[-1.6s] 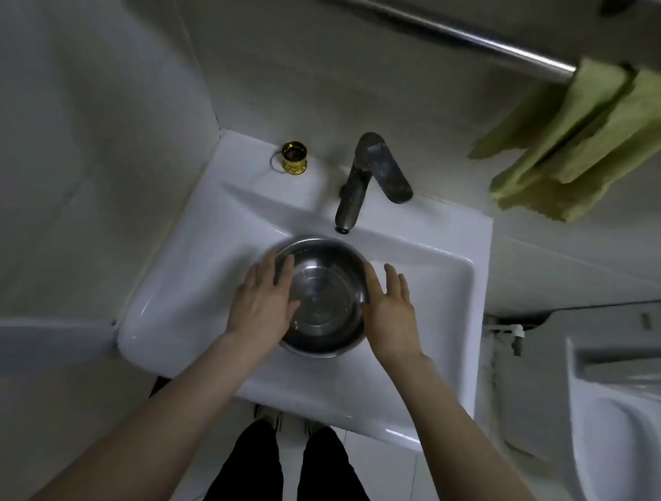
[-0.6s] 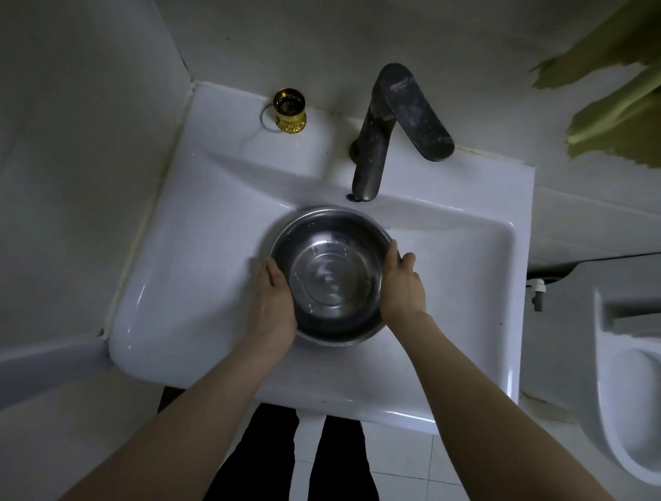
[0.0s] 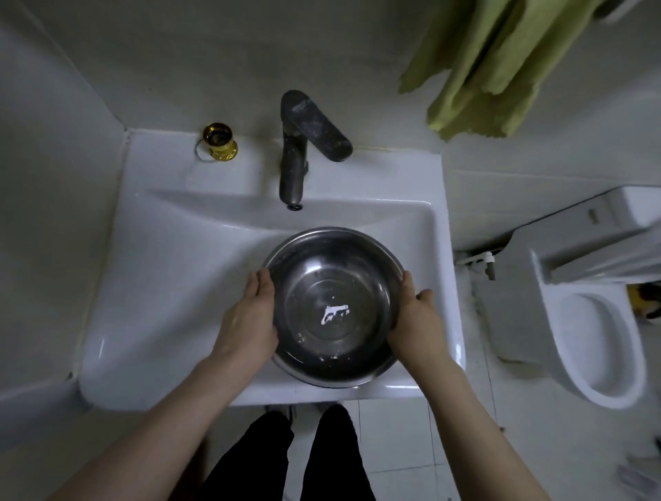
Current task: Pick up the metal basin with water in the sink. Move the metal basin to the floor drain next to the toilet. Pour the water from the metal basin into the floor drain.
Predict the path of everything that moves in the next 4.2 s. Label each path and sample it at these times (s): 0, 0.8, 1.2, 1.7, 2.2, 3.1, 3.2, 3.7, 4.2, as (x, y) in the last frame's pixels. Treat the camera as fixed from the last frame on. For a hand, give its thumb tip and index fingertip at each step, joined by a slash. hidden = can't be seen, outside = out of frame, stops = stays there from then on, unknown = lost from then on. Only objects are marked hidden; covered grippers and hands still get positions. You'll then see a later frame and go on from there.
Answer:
round stainless steel basin: (333, 307) (619, 398) (656, 382) (592, 329) (507, 312) (467, 291) (468, 290) (466, 286) (466, 283)
left hand: (267, 320)/(262, 258) (536, 373)/(550, 302) (587, 365)/(595, 300) (553, 335)/(545, 289) (488, 319)/(473, 295) (451, 301)/(444, 292) stops
right hand: (394, 316)/(405, 269) outside outside (639, 340)/(637, 300) (541, 312)/(537, 286) (489, 282)/(483, 268) (488, 280)/(483, 267) (487, 274)/(481, 259) (487, 270)/(482, 256)

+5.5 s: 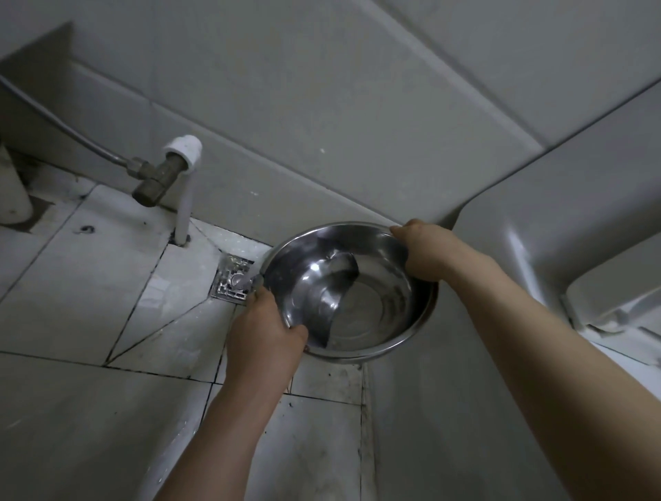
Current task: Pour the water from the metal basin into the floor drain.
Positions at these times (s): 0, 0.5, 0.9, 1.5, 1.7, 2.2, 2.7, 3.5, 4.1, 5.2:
round stainless steel basin: (348, 291) (353, 290) (356, 286) (360, 280) (361, 277) (359, 272) (357, 267) (359, 263) (356, 255) (343, 240)
left hand: (296, 324)/(281, 302) (300, 322)/(285, 300) (300, 320)/(286, 294) (305, 314)/(291, 296) (305, 312)/(292, 292) (303, 307)/(290, 291) (304, 306)/(293, 288) (313, 304)/(302, 293) (313, 304)/(304, 294) (311, 308)/(314, 296)
right hand: (403, 263)/(392, 234) (408, 261)/(397, 231) (411, 253)/(399, 225) (416, 241)/(400, 219) (415, 238)/(400, 217) (412, 230)/(401, 213) (408, 225)/(399, 210) (409, 215)/(403, 206) (398, 201)/(393, 194) (356, 169)/(355, 165)

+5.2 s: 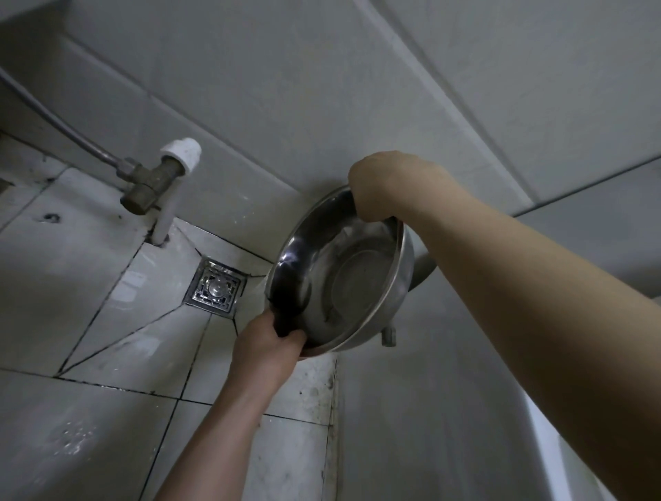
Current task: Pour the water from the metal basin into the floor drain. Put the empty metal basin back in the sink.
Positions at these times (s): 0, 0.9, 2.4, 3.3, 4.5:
round stainless steel basin: (341, 271) (333, 283) hidden hidden hidden
left hand: (299, 335)/(302, 321) (282, 338)/(279, 318) unknown
right hand: (364, 203)/(363, 199) (371, 231)/(367, 220) unknown

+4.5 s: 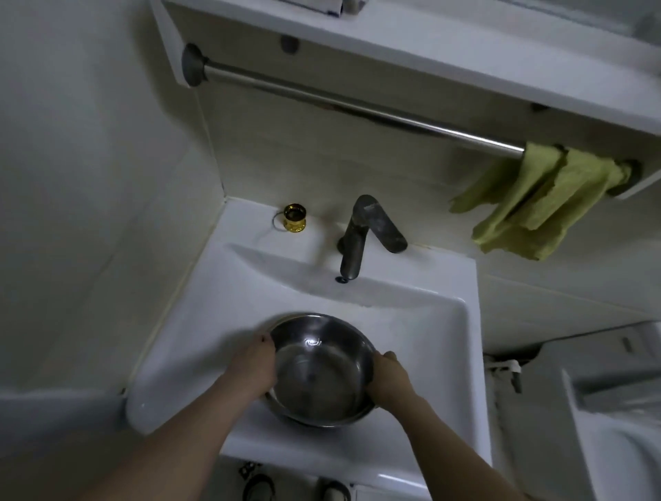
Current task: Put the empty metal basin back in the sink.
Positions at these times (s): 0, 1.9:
round stainless steel basin: (319, 370) (323, 351)
left hand: (267, 367)/(266, 339) (284, 325)/(281, 307)
right hand: (362, 377)/(364, 362) (360, 360)/(381, 325)

